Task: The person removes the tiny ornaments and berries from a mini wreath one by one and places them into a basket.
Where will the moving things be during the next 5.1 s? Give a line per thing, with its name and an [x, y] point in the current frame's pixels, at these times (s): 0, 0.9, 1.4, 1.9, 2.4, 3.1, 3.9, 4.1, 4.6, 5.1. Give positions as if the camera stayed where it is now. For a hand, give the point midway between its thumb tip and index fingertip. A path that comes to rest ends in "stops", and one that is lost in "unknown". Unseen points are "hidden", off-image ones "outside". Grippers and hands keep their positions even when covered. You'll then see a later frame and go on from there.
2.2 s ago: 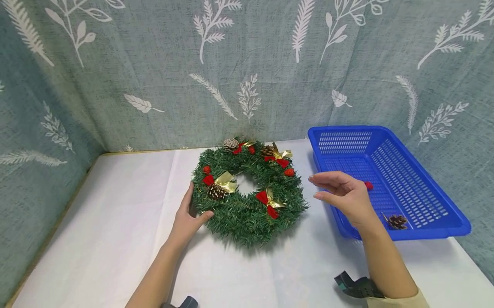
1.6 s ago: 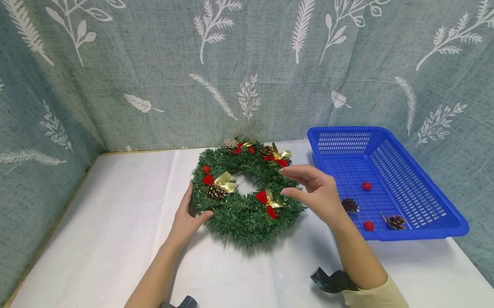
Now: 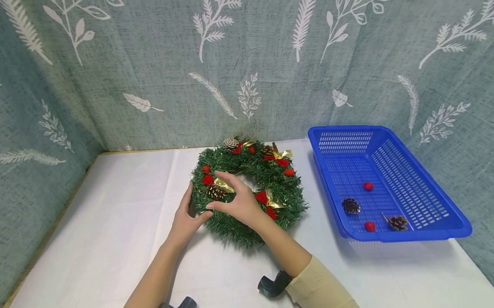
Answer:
white-tipped pine cone: [217, 193] [218, 193] [215, 191] [216, 190] [220, 192] [237, 194] [267, 193] [281, 190] [301, 183] [316, 182]
right hand: [206, 188] [203, 188] [204, 187] [205, 187] [211, 191] [227, 194] [258, 192] [272, 189] [291, 183] [308, 181]

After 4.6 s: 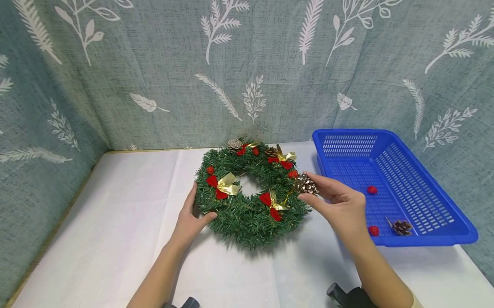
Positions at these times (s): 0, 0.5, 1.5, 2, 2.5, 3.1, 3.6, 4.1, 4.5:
white-tipped pine cone: [306, 185] [322, 185] [336, 190] [348, 191] [353, 193] [354, 198] [365, 215] stops
right hand: [296, 185] [313, 184] [327, 188] [339, 189] [343, 190] [342, 192] [344, 190] [346, 183] [339, 175]

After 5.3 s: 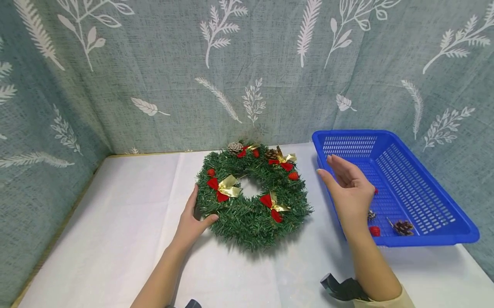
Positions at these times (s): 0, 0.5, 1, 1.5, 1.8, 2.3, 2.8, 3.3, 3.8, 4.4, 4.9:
red berry ornament: [293, 176] [293, 176] [293, 176] [293, 176] [294, 177] [296, 179] [292, 177] [294, 174] [287, 178] [307, 188] [340, 190]
right hand: [319, 163] [297, 164] [292, 167] [284, 170] [282, 172] [282, 174] [283, 175] [285, 171] [277, 178] [296, 188] [328, 189]

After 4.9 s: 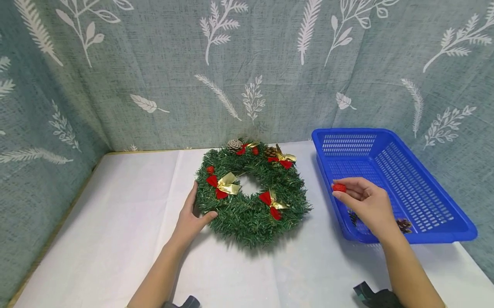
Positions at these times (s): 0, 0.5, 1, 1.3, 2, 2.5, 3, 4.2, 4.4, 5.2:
red berry ornament: [339, 187] [350, 193] [346, 200] hidden hidden hidden hidden hidden hidden hidden
right hand: [327, 187] [339, 191] [336, 202] [335, 199] [341, 186] [330, 180] [315, 172] [278, 140] [271, 136] [260, 136]

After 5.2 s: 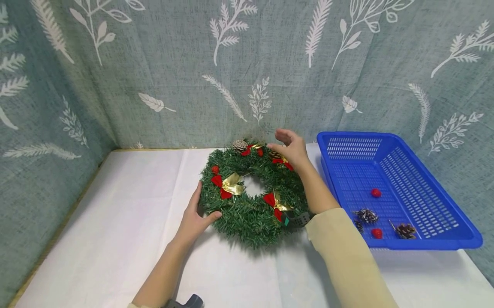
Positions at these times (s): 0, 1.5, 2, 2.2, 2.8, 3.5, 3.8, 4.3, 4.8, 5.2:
brown pine cone: [275, 154] [278, 150] [275, 151] [275, 153] [274, 158] [281, 165] [288, 172] [308, 183] [337, 192] [358, 198]
right hand: [265, 138] [266, 150] [262, 150] [262, 151] [264, 156] [271, 164] [278, 171] [298, 182] [327, 191] [347, 197]

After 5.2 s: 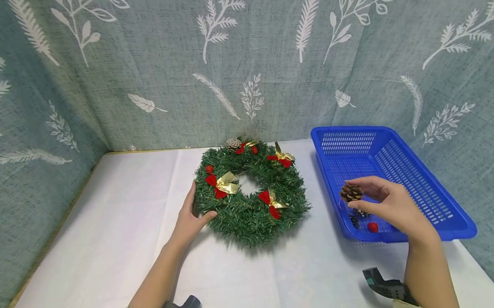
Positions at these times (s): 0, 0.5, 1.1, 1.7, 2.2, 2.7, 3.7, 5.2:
right hand: [341, 192] [339, 190] [338, 191] [339, 183] [332, 174] [311, 161] [255, 131] [202, 143]

